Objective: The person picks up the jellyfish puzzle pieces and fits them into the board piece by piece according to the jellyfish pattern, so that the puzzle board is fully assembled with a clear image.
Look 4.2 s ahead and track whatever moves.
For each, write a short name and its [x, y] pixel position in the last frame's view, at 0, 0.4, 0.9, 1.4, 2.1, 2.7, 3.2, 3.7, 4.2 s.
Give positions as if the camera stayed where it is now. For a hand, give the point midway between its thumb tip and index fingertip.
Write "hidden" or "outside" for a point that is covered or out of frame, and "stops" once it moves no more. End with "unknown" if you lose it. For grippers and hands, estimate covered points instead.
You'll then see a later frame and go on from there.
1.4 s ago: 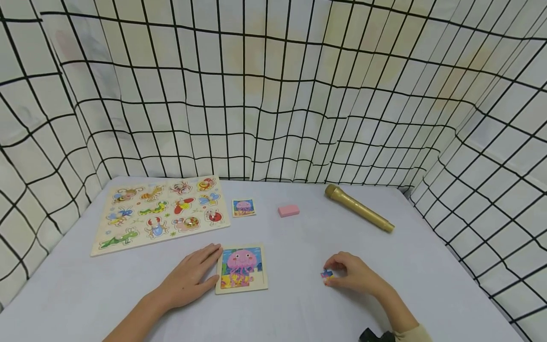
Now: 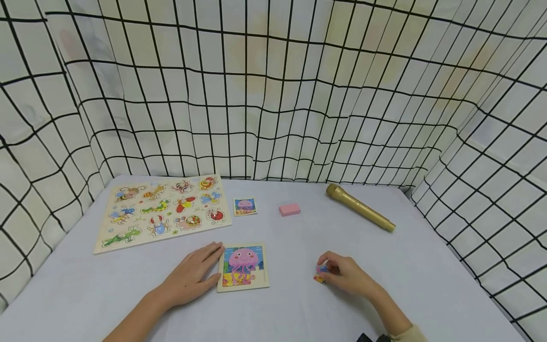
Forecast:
small blue and yellow jigsaw piece: [321, 273] [306, 271] [285, 267] [264, 270] [255, 273] stops
right hand: [308, 269] [293, 268] [271, 265] [249, 267] [240, 271] [242, 271] stops

